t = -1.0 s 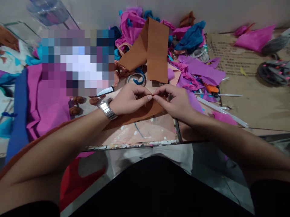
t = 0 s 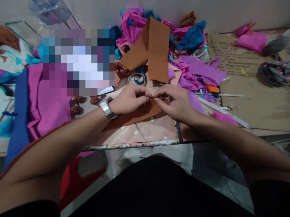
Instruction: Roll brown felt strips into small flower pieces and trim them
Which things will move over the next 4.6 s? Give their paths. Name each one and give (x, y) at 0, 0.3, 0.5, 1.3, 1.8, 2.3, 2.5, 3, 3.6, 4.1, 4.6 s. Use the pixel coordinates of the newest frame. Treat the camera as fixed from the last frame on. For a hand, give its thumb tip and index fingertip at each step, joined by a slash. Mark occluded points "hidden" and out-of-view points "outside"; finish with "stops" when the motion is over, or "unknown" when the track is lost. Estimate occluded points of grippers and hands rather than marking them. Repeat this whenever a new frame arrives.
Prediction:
left hand: (150, 99)/(150, 101) (153, 97)/(150, 103) (156, 98)/(150, 103) (155, 97)/(150, 101) (155, 97)/(151, 100) (153, 97)/(150, 100) (154, 97)/(151, 100) (154, 99)/(151, 101) (156, 100)/(152, 102) (154, 99)/(151, 101) (150, 95)/(148, 97)

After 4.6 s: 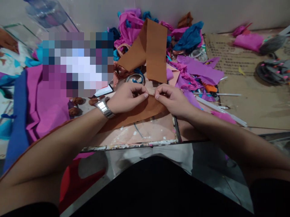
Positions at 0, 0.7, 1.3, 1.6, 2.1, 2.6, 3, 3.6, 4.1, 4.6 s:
left hand: (149, 96)/(147, 98) (151, 100)/(149, 101) (151, 99)/(149, 101) (150, 101)/(150, 103) (149, 100)/(149, 104) (151, 98)/(148, 103) (152, 98)/(149, 102) (152, 100)/(149, 103) stops

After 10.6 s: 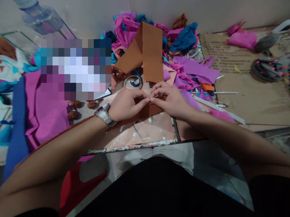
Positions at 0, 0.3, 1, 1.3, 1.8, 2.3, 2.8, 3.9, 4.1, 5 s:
long brown felt strip: (130, 121) (129, 121) (127, 121) (128, 121) (131, 121) (128, 122) (127, 122) (132, 122) (130, 121) (123, 117)
left hand: (149, 100)/(148, 103) (149, 99)/(148, 103) (148, 100)/(146, 105) (149, 100)/(148, 104) (149, 101)/(148, 104) (149, 101)/(148, 105) (149, 100)/(147, 105) (149, 102)/(151, 102) (149, 102)/(148, 105) (140, 100)/(139, 99)

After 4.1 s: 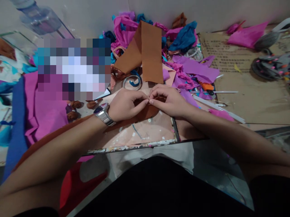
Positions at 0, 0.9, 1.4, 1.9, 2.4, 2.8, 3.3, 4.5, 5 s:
long brown felt strip: (130, 121) (123, 117) (123, 122) stops
left hand: (149, 102)/(148, 105) (140, 100)/(139, 99) (147, 105)/(143, 109) (145, 107)/(144, 109) (145, 106)/(143, 110) (144, 109)/(144, 110) (147, 106)/(143, 109) (148, 105)/(145, 107) (147, 103)/(146, 107)
right hand: (150, 100)/(152, 103) (153, 98)/(153, 101) (148, 103)/(148, 103) stops

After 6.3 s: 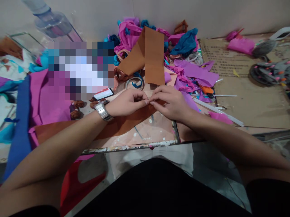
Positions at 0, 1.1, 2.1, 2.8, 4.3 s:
long brown felt strip: (121, 124) (121, 125) (121, 124) (120, 121) (104, 106)
left hand: (150, 102)/(147, 106) (150, 103)/(148, 104) (149, 103)/(147, 104) (145, 100)/(143, 99) unknown
right hand: (153, 101)/(150, 102) (152, 102)/(152, 104) (155, 102)/(155, 104) (160, 93)/(161, 96) (151, 95)/(152, 97)

